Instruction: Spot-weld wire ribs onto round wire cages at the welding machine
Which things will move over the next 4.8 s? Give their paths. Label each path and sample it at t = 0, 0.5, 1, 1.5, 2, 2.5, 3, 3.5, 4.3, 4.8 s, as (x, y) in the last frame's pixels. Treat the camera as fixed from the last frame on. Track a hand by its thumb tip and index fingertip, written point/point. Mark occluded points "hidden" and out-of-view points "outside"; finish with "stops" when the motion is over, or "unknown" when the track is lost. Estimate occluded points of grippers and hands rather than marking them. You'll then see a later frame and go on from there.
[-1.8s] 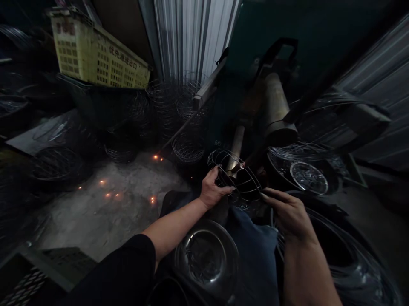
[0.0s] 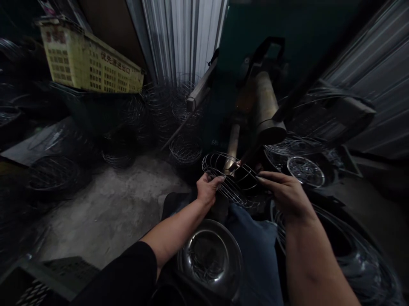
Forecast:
round ribbed wire cage: (231, 178) (231, 179) (231, 179) (232, 180) (239, 183) (233, 179) (233, 180) (230, 177) (234, 181) (231, 179)
left hand: (225, 178)/(216, 175) (222, 178)/(217, 177) (220, 176)/(216, 180) (216, 176)/(216, 184) (227, 190)/(232, 180) (230, 197)/(226, 178) (232, 195)/(229, 178) (231, 193)/(223, 173) (235, 194)/(222, 173) (231, 189)/(217, 171)
right hand: (256, 179)/(258, 175) (259, 184)/(260, 179) (257, 180)/(257, 175) (261, 182)/(260, 177) (265, 205)/(265, 198) (260, 189)/(262, 183) (261, 188)/(262, 182) (258, 180)/(260, 176) (262, 185)/(262, 180) (255, 176)/(258, 173)

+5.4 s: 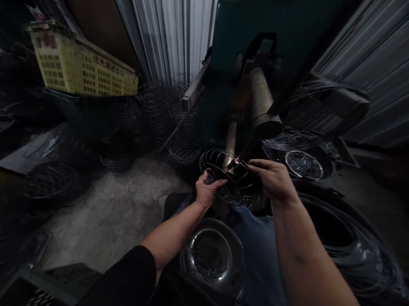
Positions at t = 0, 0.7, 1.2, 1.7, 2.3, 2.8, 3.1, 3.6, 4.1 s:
round ribbed wire cage: (228, 174) (228, 176) (229, 175) (230, 177) (229, 175) (234, 177) (237, 177) (229, 175) (231, 175)
left hand: (226, 180)/(215, 170) (225, 177)/(217, 174) (221, 177)/(217, 176) (220, 176)/(219, 180) (216, 173)/(217, 178) (228, 192)/(223, 177) (235, 192)/(226, 169) (228, 182)/(218, 163) (229, 183)/(220, 167)
right hand: (244, 165)/(247, 162) (250, 173)/(252, 169) (250, 171)/(253, 167) (239, 163)/(243, 161) (255, 177)/(258, 171) (264, 188)/(264, 182) (262, 188)/(265, 181) (248, 171)/(252, 168) (253, 173)/(256, 169)

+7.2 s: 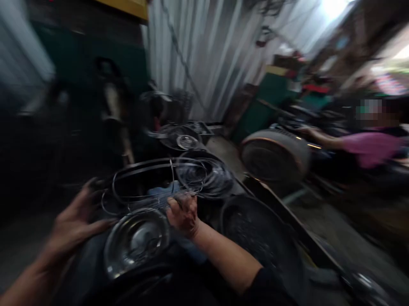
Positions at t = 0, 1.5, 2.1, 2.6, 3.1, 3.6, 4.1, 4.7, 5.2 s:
round wire rack with parallel bars: (157, 185) (127, 178) (126, 171) (133, 171) (121, 170) (123, 162) (118, 163) (116, 158) (115, 156)
small bent wire piece: hidden hidden hidden hidden hidden hidden hidden (137, 169) (132, 162)
left hand: (115, 215)/(99, 180) (103, 187)/(100, 192) (109, 181)/(100, 175) (114, 182)/(104, 186) (102, 181)/(92, 189) (105, 173)/(94, 180) (100, 170)/(88, 177) (95, 167)/(86, 170) (91, 162)/(84, 162)
right hand: (168, 204)/(165, 197) (133, 185)/(129, 182) (140, 155)/(143, 152) (147, 248)/(143, 250) (144, 243)/(142, 246) (137, 239)/(138, 239) (184, 202)/(183, 211) (132, 169)/(137, 170) (133, 166)/(136, 163)

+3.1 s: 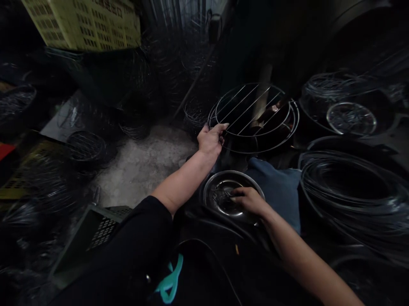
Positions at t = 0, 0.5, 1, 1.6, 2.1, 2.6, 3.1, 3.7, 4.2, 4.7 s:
round wire rack with parallel bars: (253, 118) (264, 108) (259, 108) (260, 100) (260, 95) (259, 93) (263, 92) (261, 92) (261, 99) hidden
small bent wire piece: hidden hidden hidden (274, 126) (291, 115) (264, 122) (271, 117) (265, 112) (266, 119) hidden
left hand: (228, 122)/(216, 126) (236, 114)/(222, 118) (236, 109)/(220, 112) (236, 103)/(223, 103) (234, 95)/(222, 93) (233, 95)/(222, 93) (235, 93)/(224, 91) (232, 93)/(221, 92) (233, 96)/(225, 96) unknown
right hand: (232, 198)/(228, 197) (233, 194)/(231, 193) (301, 199)/(290, 206) (272, 124)/(270, 126) (291, 121)/(295, 118) (265, 123)/(265, 125) (275, 117)/(273, 119) (274, 112)/(273, 115) (277, 126)/(274, 124) (228, 199)/(221, 200)

